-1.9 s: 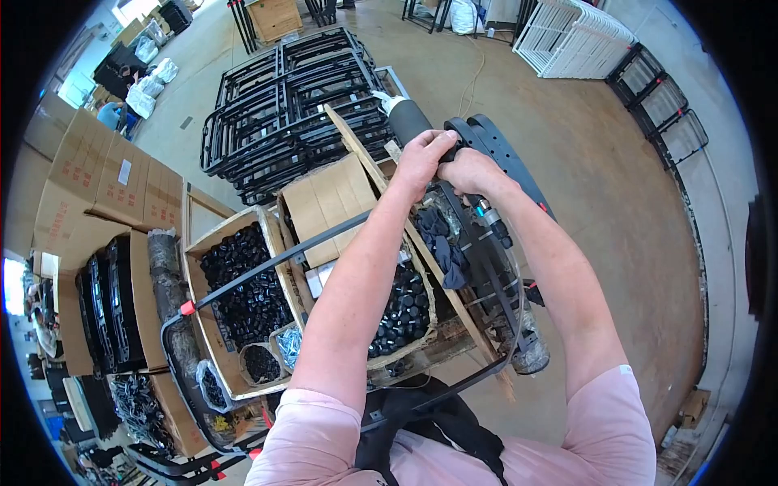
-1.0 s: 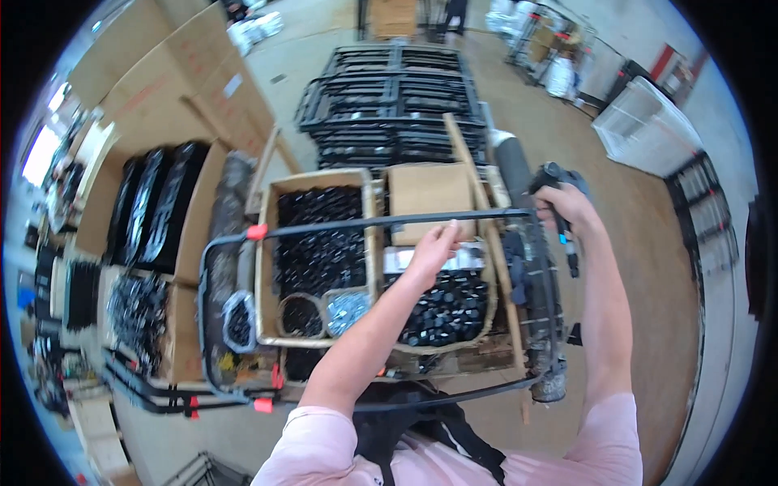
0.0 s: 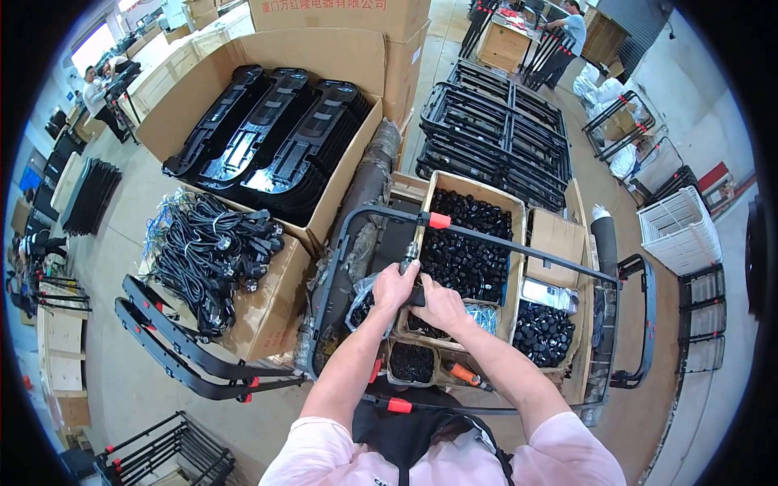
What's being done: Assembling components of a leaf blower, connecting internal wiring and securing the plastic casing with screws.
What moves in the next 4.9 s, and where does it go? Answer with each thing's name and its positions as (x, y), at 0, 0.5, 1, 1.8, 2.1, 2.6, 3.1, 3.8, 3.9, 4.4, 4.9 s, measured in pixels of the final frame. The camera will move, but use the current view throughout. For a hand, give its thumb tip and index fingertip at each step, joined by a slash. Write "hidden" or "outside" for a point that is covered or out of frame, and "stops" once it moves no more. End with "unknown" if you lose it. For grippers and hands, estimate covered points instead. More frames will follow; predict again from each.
black pneumatic drill: (413, 281) (416, 278) (418, 273) (415, 270) (413, 272) (430, 280) (430, 277) (433, 271) (433, 271) (432, 273) (431, 278)
left hand: (417, 263)/(403, 274) (419, 259)/(406, 273) (423, 257)/(402, 266) (422, 257)/(400, 264) (421, 260)/(398, 266) (436, 272)/(414, 272) (436, 268)/(415, 268) (438, 262)/(416, 259) (438, 260)/(416, 259) (439, 263)/(417, 260) (439, 267)/(417, 264)
right hand: (414, 308)/(425, 279) (414, 306)/(428, 274) (415, 300)/(432, 266) (414, 299)/(423, 278) (413, 303)/(421, 281) (430, 311)/(443, 279) (431, 305)/(443, 276) (433, 300)/(447, 267) (434, 299)/(447, 268) (431, 302)/(439, 279) (430, 308)/(438, 283)

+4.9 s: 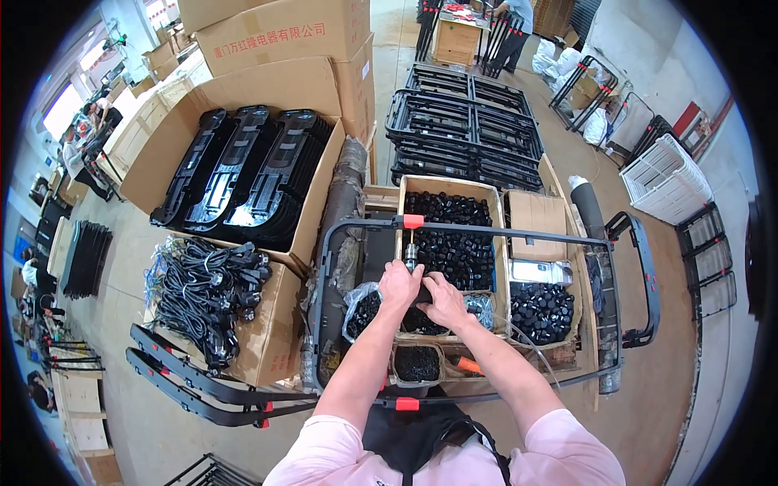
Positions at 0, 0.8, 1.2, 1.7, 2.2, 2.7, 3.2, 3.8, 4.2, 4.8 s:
black pneumatic drill: (417, 279) (407, 435) (394, 439) (392, 432) (392, 426) (391, 428) (393, 437) (406, 430) stops
left hand: (422, 268)/(401, 269) (417, 436)/(403, 433) (397, 430)/(390, 432) (395, 423)/(385, 424) (395, 416)/(385, 417) (395, 420)/(384, 419) (398, 430)/(389, 431) (411, 423)/(399, 423) stops
right hand: (421, 308)/(424, 283) (422, 462)/(422, 440) (404, 463)/(405, 439) (400, 458)/(405, 433) (401, 453)/(407, 427) (398, 456)/(401, 440) (403, 464)/(406, 448) (414, 457)/(421, 430) (415, 453)/(423, 423) (416, 457)/(417, 442)

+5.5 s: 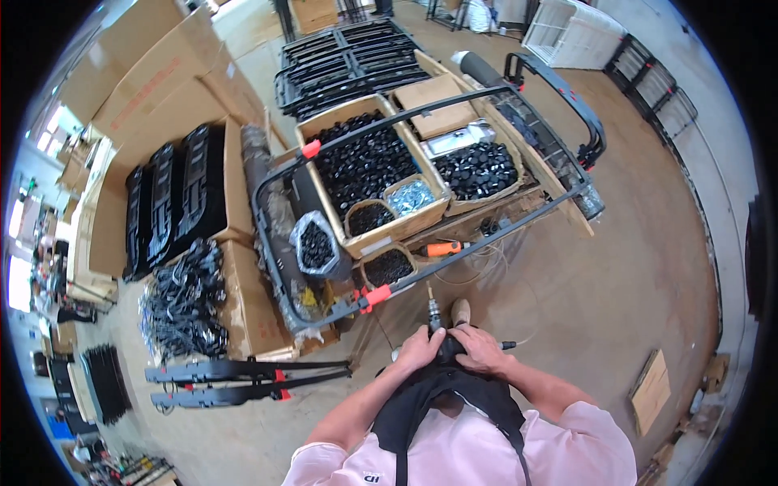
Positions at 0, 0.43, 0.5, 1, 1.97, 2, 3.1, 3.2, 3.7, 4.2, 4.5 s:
black pneumatic drill: (445, 340) (519, 243) (524, 228) (518, 224) hidden hidden (521, 230) stops
black round screw knob: hidden hidden hidden (484, 166) (516, 73) (516, 73) (516, 72) (519, 74) (515, 74) (511, 68) (507, 66)
black round screw knob: hidden hidden hidden hidden (513, 170) (514, 168) (588, 181) (589, 182) (589, 185) (588, 196) (586, 191)
left hand: (441, 332)/(430, 333) (480, 215)/(478, 214) (479, 205)/(477, 201) (473, 195)/(467, 187) (496, 89)/(493, 84) (496, 89)/(493, 85) (496, 84)/(499, 83) (501, 88)/(500, 87) (505, 93)/(503, 90) stops
right hand: (461, 356)/(451, 332) (520, 260)/(527, 241) (522, 251)/(528, 234) (523, 246)/(520, 235) (514, 184)/(505, 178) (516, 182)/(506, 175) (587, 201)/(588, 191) (587, 200)/(588, 192) (586, 196)/(591, 198) (588, 204)/(597, 203) (585, 195)/(593, 195)

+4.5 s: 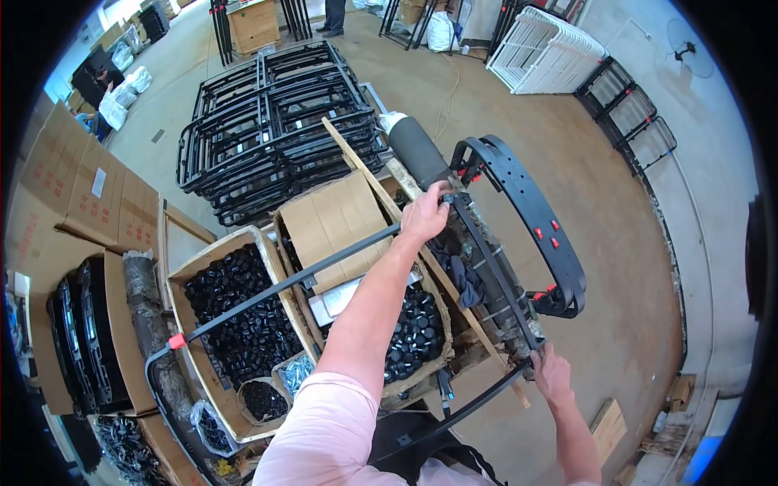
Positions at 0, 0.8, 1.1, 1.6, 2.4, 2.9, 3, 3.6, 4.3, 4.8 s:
left hand: (451, 206)/(446, 191) (452, 206)/(448, 194) (451, 205)/(452, 192) (454, 201)/(438, 188) (394, 170)/(377, 162) (409, 207)/(404, 188) (382, 252)/(375, 234) (315, 457)/(312, 452) (321, 452)/(319, 448) (320, 451)/(317, 446)
right hand: (531, 358)/(543, 354) (540, 378)/(546, 367) (540, 378)/(545, 363) (530, 364)/(544, 361) (528, 357)/(539, 366) (529, 345)/(542, 351) (514, 303)/(524, 303) (445, 183)/(461, 178) (462, 207)/(469, 194) (433, 183)/(450, 184)

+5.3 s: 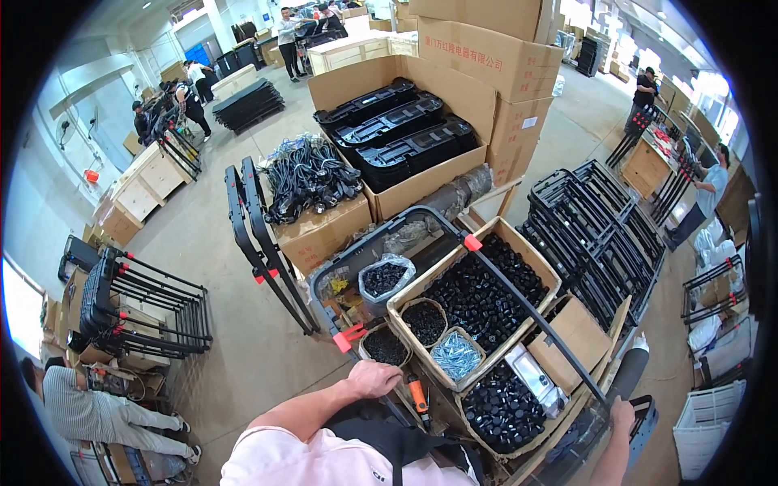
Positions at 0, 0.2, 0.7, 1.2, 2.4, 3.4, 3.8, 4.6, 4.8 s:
black power cord with colored wire ends: hidden hidden hidden hidden hidden (270, 162) (319, 135) (449, 298) (458, 339)
left hand: (397, 380)/(397, 376) (396, 380)/(396, 375) (396, 379)/(396, 375) (398, 379)/(398, 375) (361, 286)/(360, 285) (271, 158)/(274, 165) (314, 155)/(321, 158) (429, 312)/(414, 329) (422, 337)/(404, 352)
right hand: (616, 395)/(619, 407) (612, 396)/(617, 408) (607, 398)/(613, 411) (608, 397)/(614, 409) (610, 398)/(613, 409) (474, 370)/(484, 374) (419, 275)/(427, 274) (527, 262)/(510, 267) (566, 295)/(553, 296)

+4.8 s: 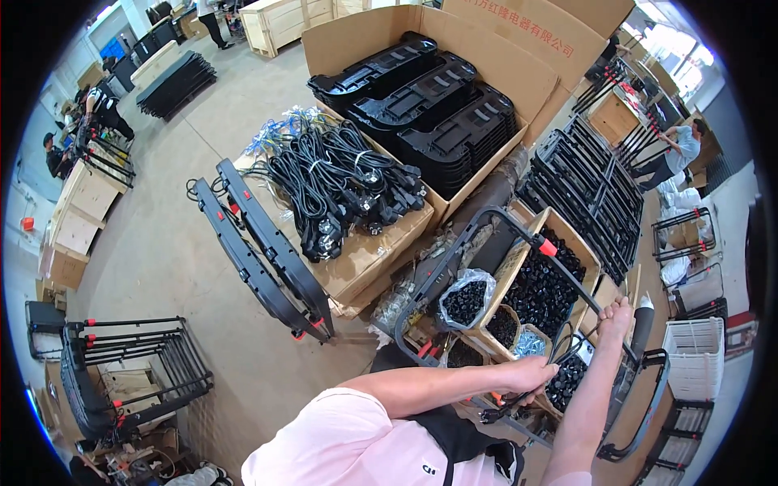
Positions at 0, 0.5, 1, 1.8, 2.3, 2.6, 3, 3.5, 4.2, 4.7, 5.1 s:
black power cord with colored wire ends: (562, 352) (578, 417) outside outside (475, 465) (441, 438) (404, 410) (404, 396) (402, 393) (399, 388) (399, 387)
left hand: (557, 370)/(541, 387) (524, 432)/(520, 421) (612, 441)/(632, 422) (486, 470)/(477, 468) (467, 435)/(475, 423) (443, 405)/(450, 402) (401, 372)/(405, 373) (408, 361)/(411, 365) (411, 360)/(409, 363) (405, 361)/(402, 362) (386, 389)/(387, 381)
right hand: (629, 298)/(619, 298) (666, 348)/(653, 340) outside/(577, 484) outside/(511, 480) (474, 463)/(477, 454) (441, 443)/(442, 436) (400, 412)/(401, 409) (401, 399)/(401, 400) (398, 394)/(398, 395) (395, 392)/(394, 391) (407, 371)/(399, 383)

